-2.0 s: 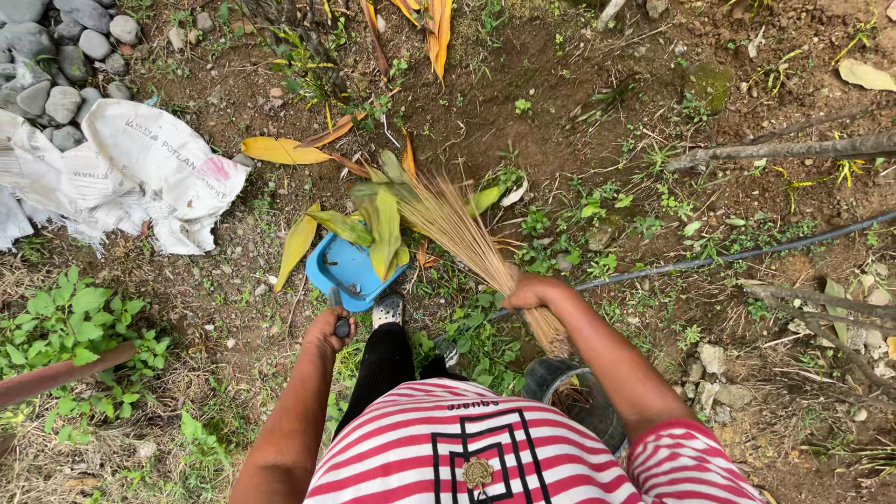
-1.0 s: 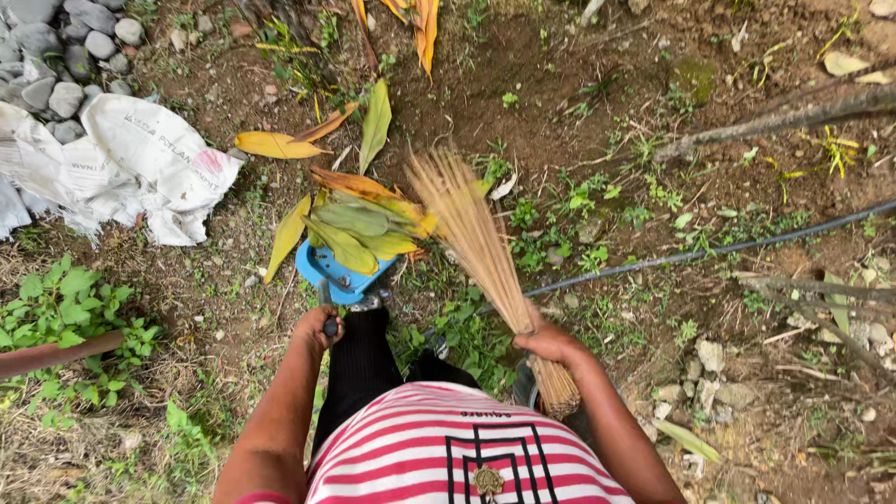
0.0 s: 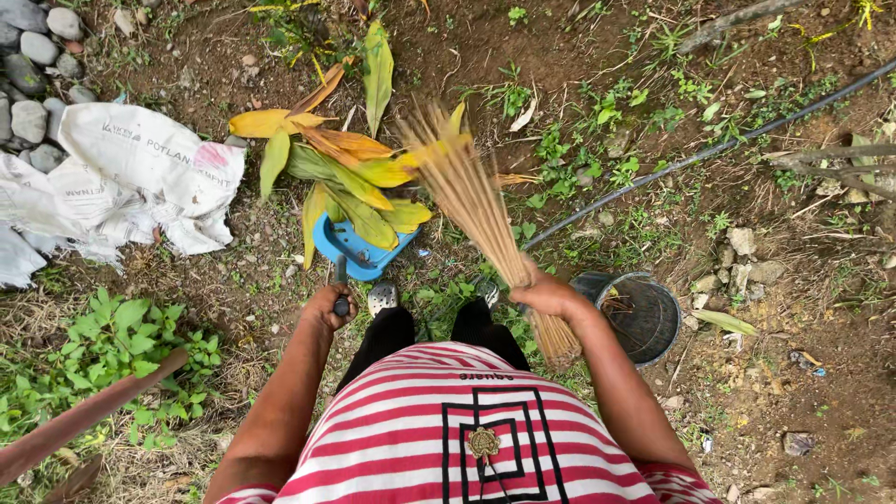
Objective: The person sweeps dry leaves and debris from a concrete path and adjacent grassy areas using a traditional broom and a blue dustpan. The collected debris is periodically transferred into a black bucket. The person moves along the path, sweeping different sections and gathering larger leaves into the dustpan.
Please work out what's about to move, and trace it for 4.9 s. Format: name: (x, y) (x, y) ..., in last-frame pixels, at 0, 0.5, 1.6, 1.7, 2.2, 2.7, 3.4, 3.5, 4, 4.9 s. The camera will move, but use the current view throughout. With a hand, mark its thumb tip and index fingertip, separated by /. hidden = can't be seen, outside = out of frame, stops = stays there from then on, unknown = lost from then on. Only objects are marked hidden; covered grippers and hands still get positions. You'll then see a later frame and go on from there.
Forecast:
stick broom: (490, 235) (439, 221) (437, 261) (448, 250) (431, 243) (420, 274) (508, 328) (523, 328) (633, 406) (627, 471)
blue dustpan with black handle: (360, 244) (350, 239) (350, 244) (348, 243) (349, 243) (351, 246) (430, 235) (445, 237) (591, 265) (715, 363)
pile of green and yellow leaves: (357, 179) (339, 180) (347, 184) (342, 181) (339, 179) (347, 191) (485, 179) (498, 175) (684, 224) (724, 411)
yellow-green leaf: hidden hidden hidden hidden hidden hidden hidden (517, 174) (510, 182) (497, 195)
left hand: (350, 288)/(349, 286) (346, 287)/(345, 287) (349, 288)/(350, 288) (344, 286)/(345, 288) (344, 287)/(343, 288) (340, 309)/(339, 311) (357, 344)/(354, 337) (363, 346)/(360, 342) (453, 390)/(453, 363) (565, 398)/(575, 380)
right hand: (511, 297)/(522, 251) (450, 274)/(462, 237) (454, 317)/(469, 273) (477, 315)/(491, 272) (437, 293)/(455, 251) (438, 341)/(451, 291) (509, 422)/(533, 365) (524, 435)/(548, 376) outside/(638, 469) outside

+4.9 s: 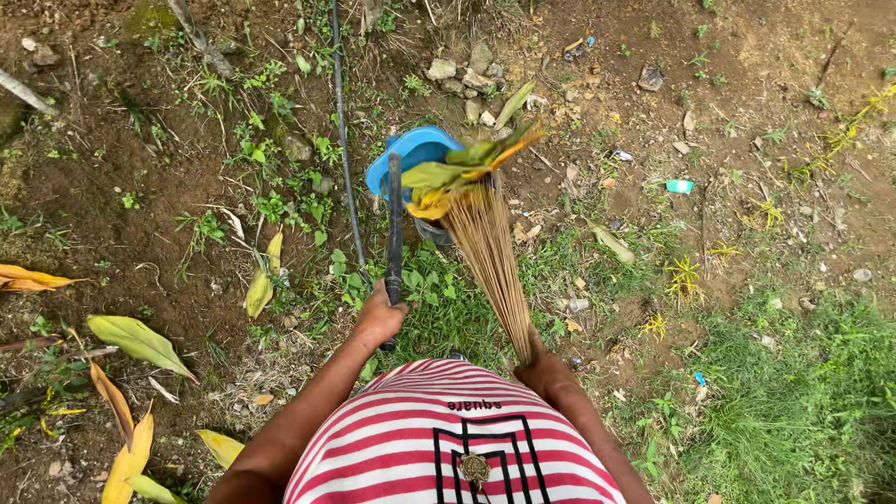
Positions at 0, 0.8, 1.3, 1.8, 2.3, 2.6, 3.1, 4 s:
stick broom: (497, 273) (500, 281) (529, 302) (622, 309) (539, 240) (513, 247) (571, 223) (346, 264)
blue dustpan with black handle: (409, 165) (433, 118) (436, 198) (446, 180) (427, 160) (397, 159) (354, 193) (194, 375)
pile of green and yellow leaves: (459, 171) (475, 177) (491, 193) (486, 192) (449, 199) stops
left hand: (401, 307)/(394, 290) (403, 305)/(386, 269) (417, 315)/(397, 289) (419, 289)/(401, 265) (404, 304)/(388, 280) (398, 312)/(375, 293) (360, 331)/(352, 321) (255, 458)/(260, 458)
right hand: (519, 373)/(537, 326) (525, 366)/(540, 321) (563, 354)/(564, 336) (653, 368)/(656, 340) (553, 296)/(570, 267) (531, 298)/(540, 281) (601, 258)/(606, 230) (393, 302)/(399, 290)

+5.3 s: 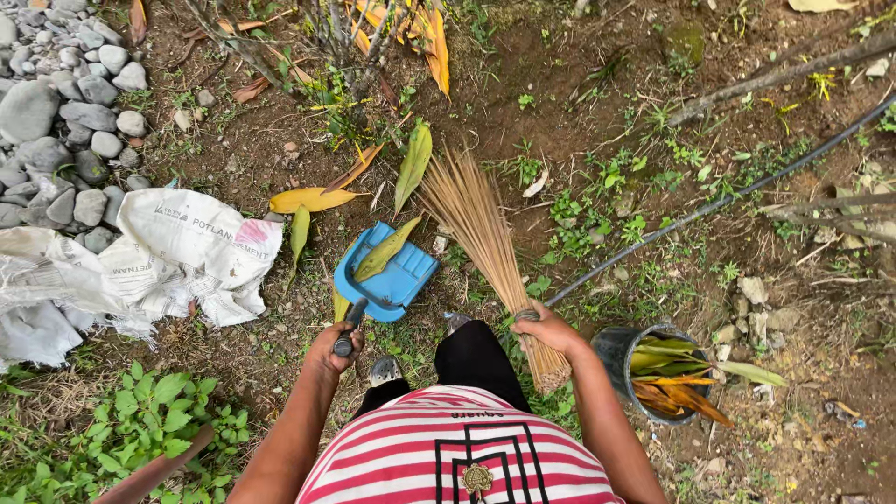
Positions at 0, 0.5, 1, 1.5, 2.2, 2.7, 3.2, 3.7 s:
stick broom: (497, 266) (540, 51) (537, 64) (451, 51) (496, 57) (507, 186) (462, 265) (484, 223)
blue dustpan with black handle: (384, 273) (385, 267) (383, 267) (382, 269) (381, 272) (377, 272) (370, 276) (342, 326)
yellow-green leaf: (385, 249) (376, 251) (379, 255) (378, 254) (378, 256) (377, 255) (374, 261) (350, 304)
broad light green leaf: (413, 162) (413, 162) (413, 162) (413, 162) (413, 162) (443, 208) (397, 246) (357, 280)
cluster of dry orange leaves: (431, 42) (431, 42) (393, 69) (395, 94) (424, 195) (431, 225) (403, 222) (360, 306)
left hand: (355, 318)/(357, 319) (377, 309)/(381, 313) (387, 300)/(386, 298) (392, 302)/(393, 306) (388, 295)/(386, 295) (385, 291)/(388, 292) (382, 309)/(384, 312) (351, 366)/(353, 366)
right hand: (515, 324)/(525, 299) (552, 121)/(565, 86) (622, 78)/(585, 37) (486, 66)/(498, 39) (571, 96)/(550, 50) (598, 222)/(569, 175) (502, 315)/(502, 280) (527, 274)/(521, 242)

